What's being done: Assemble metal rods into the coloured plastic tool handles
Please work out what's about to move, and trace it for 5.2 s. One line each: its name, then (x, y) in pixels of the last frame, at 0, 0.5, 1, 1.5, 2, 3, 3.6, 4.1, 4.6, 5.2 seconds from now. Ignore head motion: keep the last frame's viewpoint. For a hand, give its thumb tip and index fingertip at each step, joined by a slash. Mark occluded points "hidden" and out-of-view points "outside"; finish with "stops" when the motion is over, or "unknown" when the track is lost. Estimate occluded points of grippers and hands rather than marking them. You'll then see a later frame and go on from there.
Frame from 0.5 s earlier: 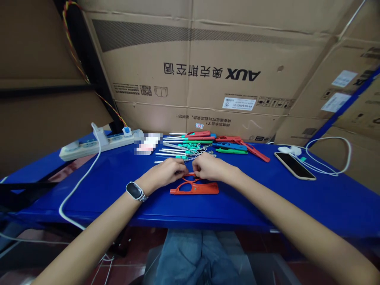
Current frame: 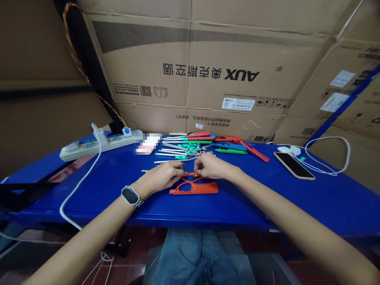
left hand: (182, 175)/(187, 178) (184, 175)/(186, 176) (178, 177)/(183, 174) (177, 175)/(182, 176) (180, 175)/(182, 178) (182, 174)/(182, 178) (186, 173)/(187, 171) stops
right hand: (201, 173)/(197, 177) (198, 173)/(197, 176) (201, 173)/(197, 175) (204, 174)/(200, 176) (203, 174)/(200, 175) (200, 168)/(198, 171) (209, 179)/(203, 177) (208, 178)/(203, 178) (198, 172)/(197, 174) (196, 172)/(196, 174)

